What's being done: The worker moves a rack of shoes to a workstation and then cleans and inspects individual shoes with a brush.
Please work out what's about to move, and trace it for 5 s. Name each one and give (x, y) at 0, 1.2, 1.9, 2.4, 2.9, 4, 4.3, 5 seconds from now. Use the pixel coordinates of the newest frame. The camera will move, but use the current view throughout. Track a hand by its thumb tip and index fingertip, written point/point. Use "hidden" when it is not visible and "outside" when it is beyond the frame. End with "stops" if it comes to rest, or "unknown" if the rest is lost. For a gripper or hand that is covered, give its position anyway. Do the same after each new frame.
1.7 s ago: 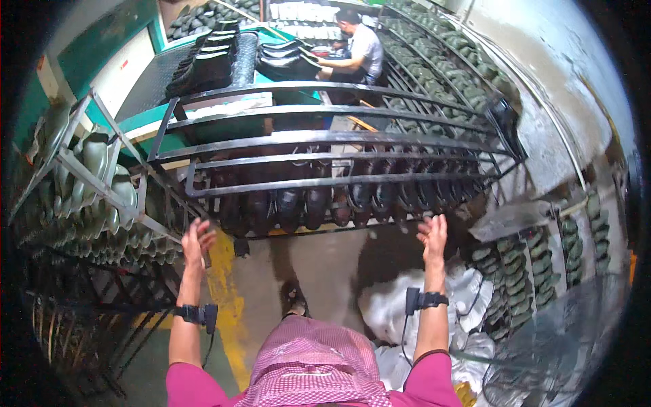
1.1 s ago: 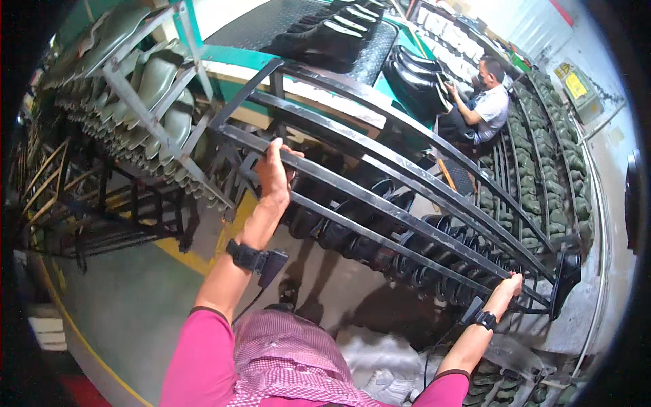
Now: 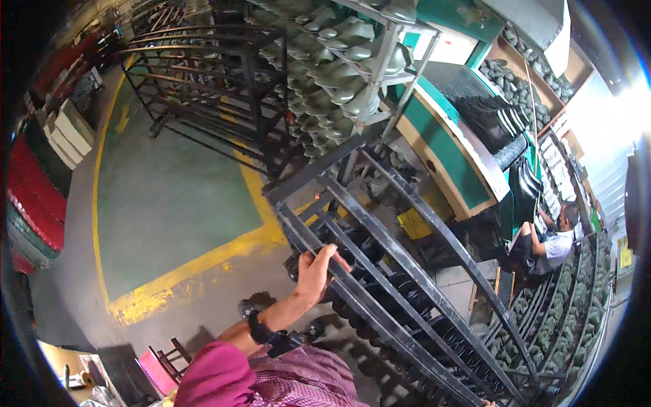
black metal wheeled shoe rack: (402, 295) (269, 268) (208, 259) (157, 260) (131, 272) (104, 251) (93, 254) (90, 264)
left hand: (332, 246)/(337, 260) (128, 229)/(134, 235) (85, 249)/(89, 253) (63, 261)/(66, 264) (49, 269)/(54, 269) (40, 287)/(45, 288) (38, 295)/(43, 295) (85, 334)/(87, 332)
right hand: outside (440, 368)/(435, 362) (412, 310)/(401, 305) (317, 314)/(307, 309) (234, 294)/(226, 296) (96, 239)/(95, 243) (80, 241)/(81, 246) (57, 242)/(58, 249)

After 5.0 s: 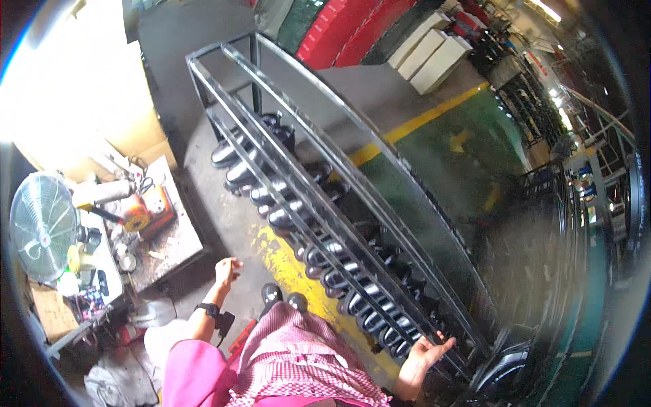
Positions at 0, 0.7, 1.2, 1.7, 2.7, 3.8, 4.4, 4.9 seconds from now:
black metal wheeled shoe rack: (341, 219) (326, 206) (341, 204) (339, 214) (338, 211) (336, 173) stops
left hand: (231, 258)/(236, 259) (217, 321)/(221, 321) (201, 214)/(212, 209) (279, 142)/(288, 144) (310, 246)/(321, 238) (194, 315)/(195, 318) (197, 312)/(198, 315) (198, 300)/(201, 300)
right hand: (454, 338)/(443, 336) (417, 302)/(404, 291) (440, 326)/(429, 315) (438, 324)/(435, 327) (474, 344)/(470, 341) (268, 327)/(271, 328) (255, 288)/(258, 289) (268, 266)/(270, 265)

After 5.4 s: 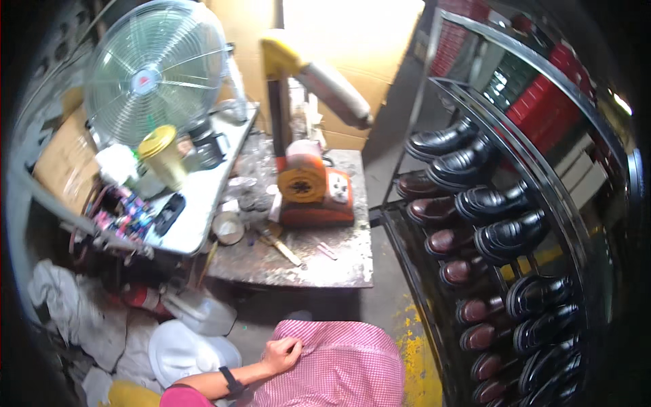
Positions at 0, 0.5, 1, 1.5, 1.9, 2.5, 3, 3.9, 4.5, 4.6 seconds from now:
brown leather ankle boot: (417, 184) (417, 184) (417, 184) (417, 184) (417, 184) (413, 187) (411, 184) (331, 303) (326, 351) (326, 351)
left hand: (300, 344)/(299, 344) (302, 342)/(301, 341) (304, 345)/(302, 347) (310, 347)/(310, 348) (308, 346)/(308, 345) (308, 343)/(310, 343) (310, 338)/(312, 339) (327, 336)/(314, 310) (314, 363)/(315, 346) (314, 364)/(315, 346)
right hand: (390, 319)/(388, 319) (404, 356)/(400, 355) (433, 332)/(430, 329) (416, 239)/(428, 221) (408, 225)/(413, 203) (413, 194)/(424, 203) (415, 191)/(424, 190) (332, 357)/(363, 326) (349, 355)/(354, 356) (349, 356)/(353, 357)

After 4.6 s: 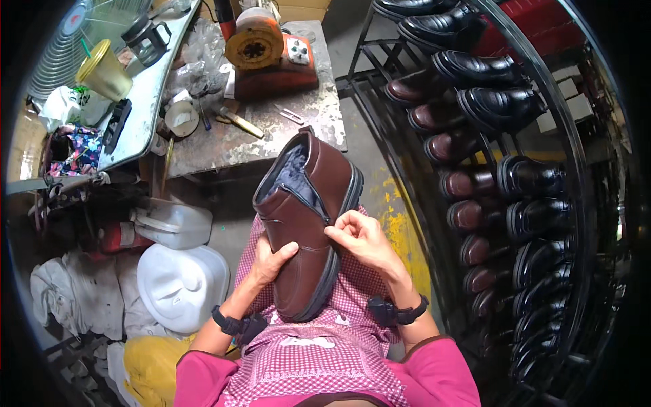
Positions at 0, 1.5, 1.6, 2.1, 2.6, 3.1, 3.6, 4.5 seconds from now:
brown leather ankle boot: (305, 224) (361, 177) (384, 175) (397, 191) (361, 230) (392, 120) (383, 66) (381, 53)
left hand: (295, 245)/(294, 225) (363, 204)/(335, 163) (365, 222)/(346, 171) (324, 177)/(323, 166) (332, 172)/(340, 168) (368, 232)/(369, 225) (368, 233)/(370, 227) (357, 232)/(361, 227)
right hand: (333, 230)/(338, 232) (376, 235)/(400, 209) (413, 228)/(403, 207) (435, 250)/(417, 234) (407, 280)/(422, 233) (408, 156)/(417, 143) (384, 72)/(398, 84) (402, 115)/(392, 114)

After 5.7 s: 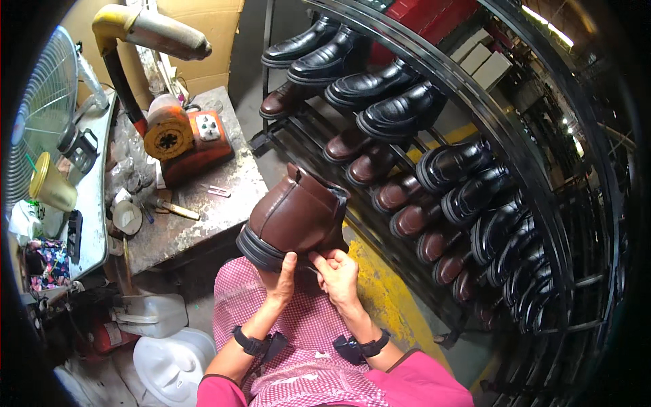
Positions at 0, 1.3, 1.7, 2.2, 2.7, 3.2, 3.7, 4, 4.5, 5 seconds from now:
brown leather ankle boot: (295, 224) (303, 271) (301, 266) (303, 261) (317, 182) (309, 122) (308, 117) stops
brown leather ankle boot: (347, 143) (347, 143) (347, 143) (347, 143) (347, 143) (347, 143) (347, 143) (343, 142) (324, 176) (306, 220)
left hand: (288, 254)/(267, 234) (239, 227)/(260, 216) (269, 226)/(284, 217) (289, 249)/(288, 214) (300, 257)/(306, 250) (311, 265)/(314, 257) (316, 262)/(319, 254) (321, 260)/(324, 253) (297, 240)/(274, 222) (321, 255)/(314, 244)
right hand: (313, 256)/(319, 261) (353, 289)/(358, 258) (352, 293)/(358, 258) (366, 285)/(374, 256) (339, 216)/(342, 204) (321, 135)/(312, 138) (313, 130)/(314, 140) (340, 144)/(336, 155) (334, 227)/(333, 224) (354, 261)/(363, 238)

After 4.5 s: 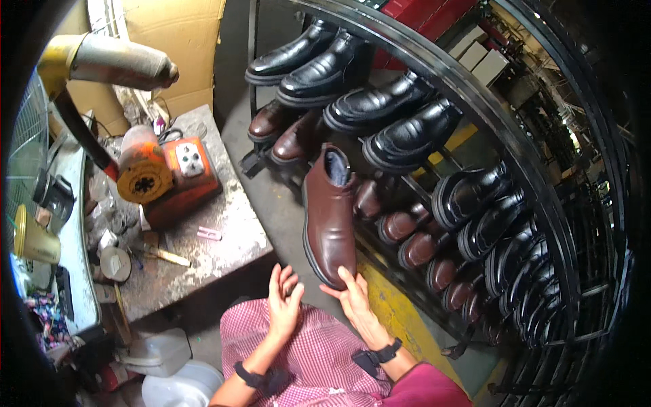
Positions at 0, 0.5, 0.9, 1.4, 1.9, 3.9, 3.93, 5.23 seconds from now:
brown leather ankle boot: (330, 219) (313, 284) (356, 308) (359, 302) (314, 290) (339, 172) stops
brown leather ankle boot: (371, 196) (371, 196) (371, 196) (371, 196) (371, 196) (354, 291) (354, 291) (348, 281)
left hand: (302, 288)/(276, 266) (330, 308)/(322, 294) (346, 338)/(325, 303) (352, 328)/(334, 296) (322, 306)/(313, 291) (304, 283)/(325, 272) (303, 285)/(323, 274) (339, 309)/(302, 276)
right hand: (342, 270)/(340, 263) (367, 314)/(376, 289) (371, 320)/(376, 310) (369, 341)/(368, 334) (345, 342)/(377, 294) (397, 332)/(386, 333) (397, 329)/(385, 330) (363, 310)/(361, 318)

